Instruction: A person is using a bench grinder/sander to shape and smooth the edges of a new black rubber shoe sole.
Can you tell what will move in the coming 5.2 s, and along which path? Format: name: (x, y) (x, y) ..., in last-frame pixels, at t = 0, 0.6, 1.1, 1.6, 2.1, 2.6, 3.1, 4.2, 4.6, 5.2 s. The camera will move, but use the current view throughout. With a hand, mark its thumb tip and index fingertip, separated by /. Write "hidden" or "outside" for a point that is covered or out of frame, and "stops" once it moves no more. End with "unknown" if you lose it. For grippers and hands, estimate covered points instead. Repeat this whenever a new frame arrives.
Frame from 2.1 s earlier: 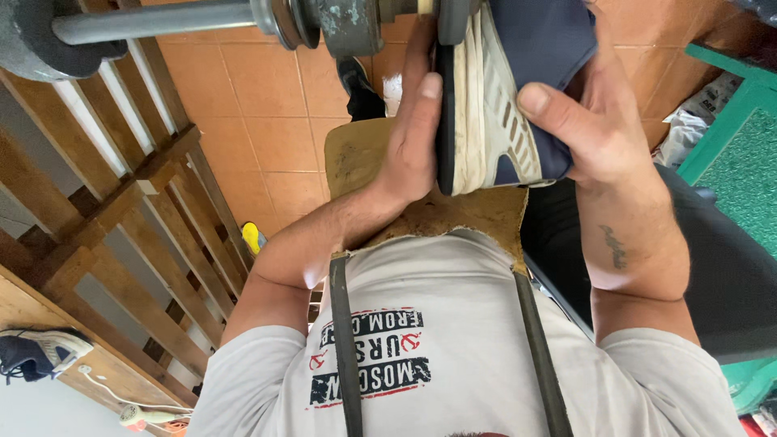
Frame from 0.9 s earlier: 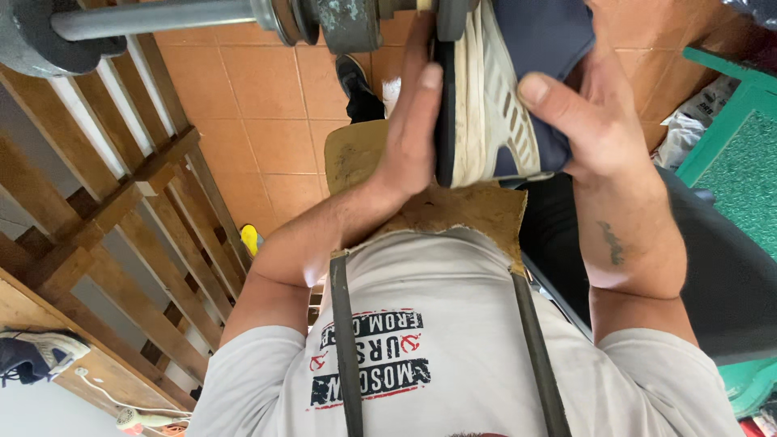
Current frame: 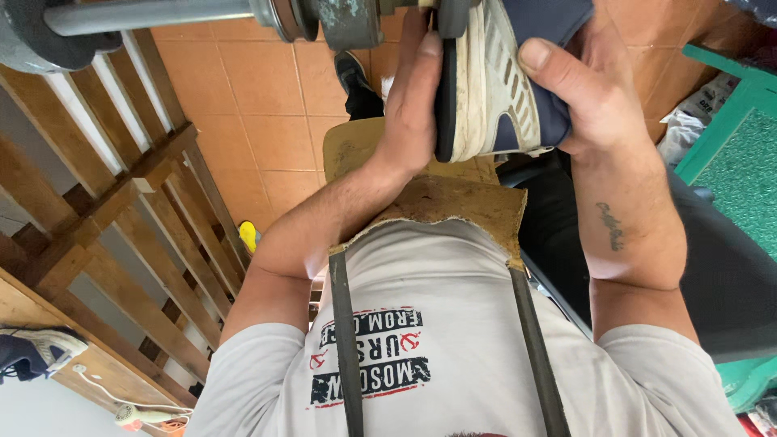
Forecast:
navy sneaker with white midsole and black sole: (510, 63) (531, 84) (539, 97) (526, 87) (488, 65) (487, 71) (495, 62) (502, 46) (498, 44) (493, 39)
left hand: (428, 49)/(422, 6) (451, 110)/(460, 50) (456, 117)/(475, 62) (451, 93)/(460, 51) (412, 77)/(425, 25) (412, 92)/(417, 30) (414, 77)/(417, 19) (423, 47)/(433, 5) (420, 41)/(429, 5) (417, 31)/(446, 16)
right hand: (532, 58)/outside (522, 140)/(587, 40) (512, 163)/(625, 66) (500, 142)/(597, 55) (468, 138)/(545, 27) (471, 141)/(528, 26) (482, 126)/(551, 2) (493, 91)/outside (491, 79)/(523, 5) (490, 56)/outside

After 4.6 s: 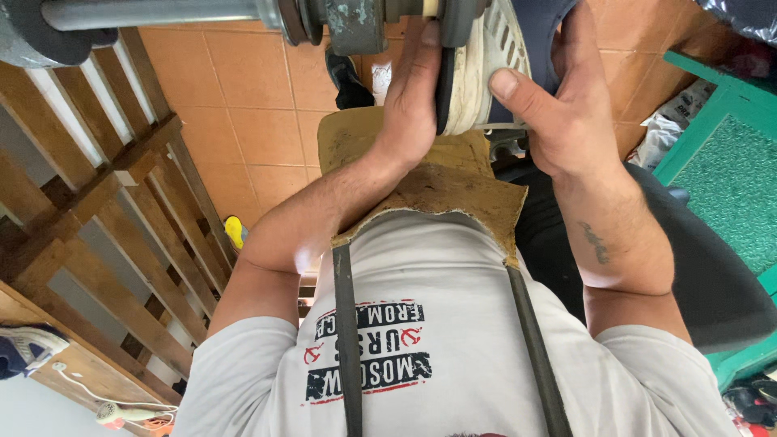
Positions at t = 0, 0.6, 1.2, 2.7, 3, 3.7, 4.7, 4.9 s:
navy sneaker with white midsole and black sole: (504, 46) (499, 41) (502, 45) (491, 36) (503, 46) (510, 57) (499, 52) (503, 56)
left hand: (428, 40)/(434, 3) (424, 29)/(450, 15) (425, 31)/(456, 18) (418, 10)/outside (425, 34)/(437, 5) (428, 63)/(427, 13) (424, 50)/(422, 2) (426, 58)/(426, 5)
right hand: (499, 80)/(531, 9) (498, 58)/outside (501, 67)/(526, 1) (496, 41)/(502, 3) (501, 68)/(522, 2) (502, 107)/(537, 8) (500, 91)/(525, 7) (500, 104)/(527, 12)

